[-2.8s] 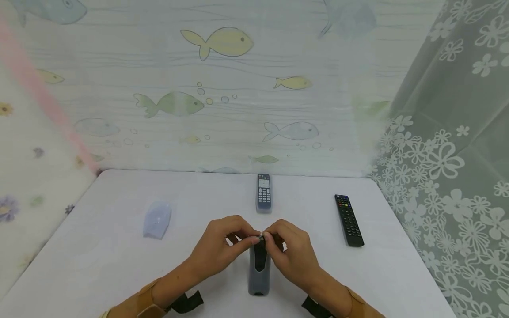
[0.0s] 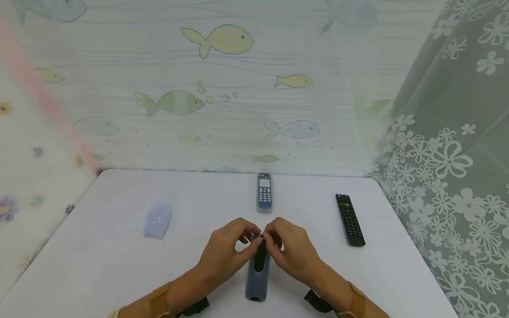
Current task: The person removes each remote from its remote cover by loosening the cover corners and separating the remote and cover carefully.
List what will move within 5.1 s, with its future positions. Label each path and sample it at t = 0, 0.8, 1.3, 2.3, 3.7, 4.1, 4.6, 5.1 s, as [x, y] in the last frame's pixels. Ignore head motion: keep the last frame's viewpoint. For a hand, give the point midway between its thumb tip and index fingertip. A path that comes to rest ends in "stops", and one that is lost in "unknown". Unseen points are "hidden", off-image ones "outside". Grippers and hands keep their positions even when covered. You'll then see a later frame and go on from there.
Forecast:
black remote with rounded ends: [258, 268] [258, 260] [260, 251] [264, 257] [266, 255] [263, 256] [263, 254] [266, 265]
translucent silicone remote cover: [258, 274] [256, 268] [259, 258] [264, 249] [260, 248] [258, 248] [260, 263] [257, 261]
left hand: [258, 237] [254, 235] [255, 237] [259, 241] [254, 244] [254, 246] [253, 250] [252, 258]
right hand: [262, 234] [257, 238] [261, 236] [266, 246] [266, 243] [264, 248] [266, 253] [270, 261]

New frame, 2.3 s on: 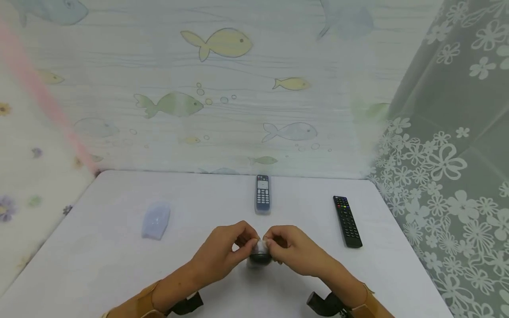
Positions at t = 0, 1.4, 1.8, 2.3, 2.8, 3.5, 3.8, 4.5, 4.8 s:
black remote with rounded ends: [260, 256] [262, 255] [260, 255] [260, 254] [262, 265] [263, 256] [267, 268] [273, 296] [268, 284]
translucent silicone remote cover: [260, 249] [257, 248] [255, 248] [257, 263] [254, 261] [260, 271] [259, 267] [255, 269] [247, 257]
left hand: [255, 241] [251, 244] [251, 246] [250, 250] [249, 258] [252, 260] [257, 255] [254, 253] [246, 244]
right hand: [263, 246] [262, 243] [261, 248] [263, 253] [267, 261] [265, 259] [268, 262] [262, 261] [259, 262]

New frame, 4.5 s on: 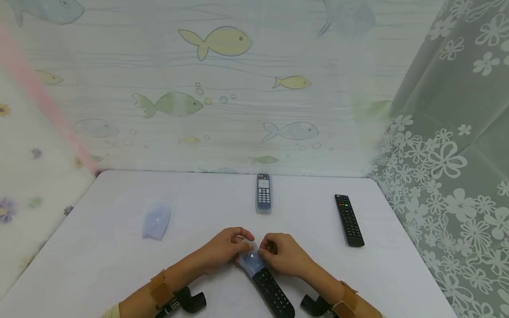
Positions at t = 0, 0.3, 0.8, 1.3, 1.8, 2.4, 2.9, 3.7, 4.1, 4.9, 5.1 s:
black remote with rounded ends: [267, 285] [262, 273] [262, 245] [271, 243] [276, 236] [296, 221] [307, 212] [311, 213] stops
translucent silicone remote cover: [251, 260] [243, 247] [239, 230] [245, 239] [241, 232] [205, 211] [186, 216] [189, 215] [189, 217] [189, 212] [189, 211]
left hand: [250, 244] [243, 235] [237, 219] [239, 234] [232, 228] [200, 203] [189, 201] [195, 202] [195, 202] [225, 198] [238, 199]
right hand: [258, 252] [254, 252] [259, 242] [267, 242] [276, 235] [294, 215] [309, 206] [314, 206] [315, 208] [290, 199] [278, 197]

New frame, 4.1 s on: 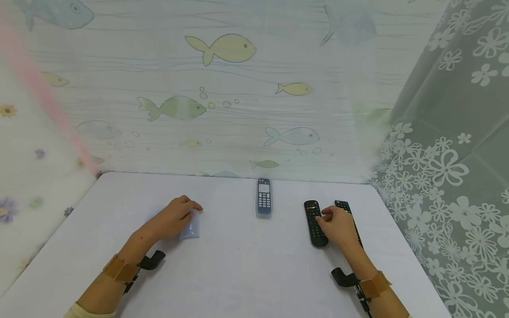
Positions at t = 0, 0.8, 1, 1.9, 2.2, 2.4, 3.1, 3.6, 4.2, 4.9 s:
black remote with white buttons: [264, 197] [264, 197] [264, 197] [264, 197] [263, 200] [263, 201] [260, 215] [259, 226] [260, 229] [263, 231]
translucent silicone remote cover: [264, 202] [264, 202] [264, 202] [264, 203] [263, 205] [263, 207] [260, 214] [258, 222] [259, 224] [262, 227]
left hand: [195, 212] [227, 207] [240, 207] [257, 211] [256, 211] [256, 212] [253, 217] [253, 228] [253, 224] [250, 224]
right hand: [318, 216] [293, 207] [281, 205] [266, 210] [265, 212] [264, 212] [261, 215] [259, 225] [266, 223] [271, 226]

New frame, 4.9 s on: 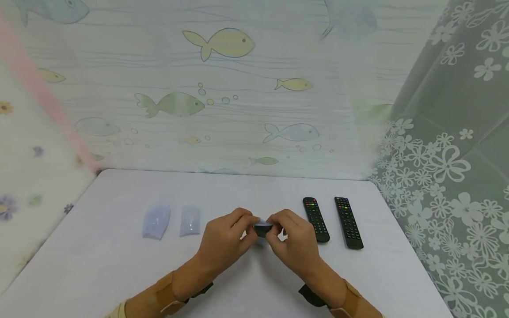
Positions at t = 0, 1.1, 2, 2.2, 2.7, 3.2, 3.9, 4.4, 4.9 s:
black remote with white buttons: [262, 230] [259, 225] [260, 223] [259, 225] [259, 223] [258, 221] [271, 233] [275, 239] [274, 234]
translucent silicone remote cover: [262, 225] [258, 234] [258, 236] [258, 237] [258, 238] [256, 236] [263, 245] [259, 238] [256, 231]
left hand: [250, 223] [247, 219] [249, 226] [249, 228] [249, 229] [249, 229] [253, 241] [250, 240] [250, 230]
right hand: [270, 224] [265, 219] [263, 225] [264, 226] [266, 229] [265, 226] [272, 225] [284, 228] [283, 230]

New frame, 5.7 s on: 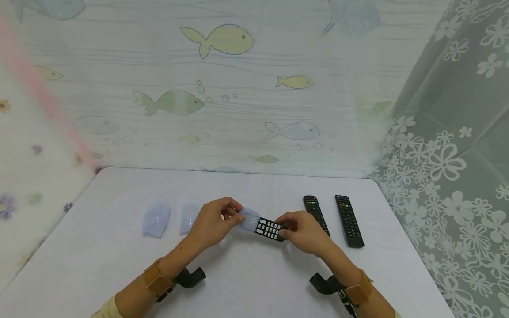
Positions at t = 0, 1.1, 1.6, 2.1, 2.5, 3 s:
black remote with white buttons: [265, 227] [260, 218] [268, 208] [275, 205] [283, 208] [291, 211]
translucent silicone remote cover: [248, 220] [237, 207] [210, 187] [213, 192] [214, 204] [215, 209]
left hand: [242, 215] [228, 202] [204, 182] [211, 187] [214, 196] [216, 202]
right hand: [276, 228] [274, 221] [282, 214] [285, 215] [290, 213] [295, 215]

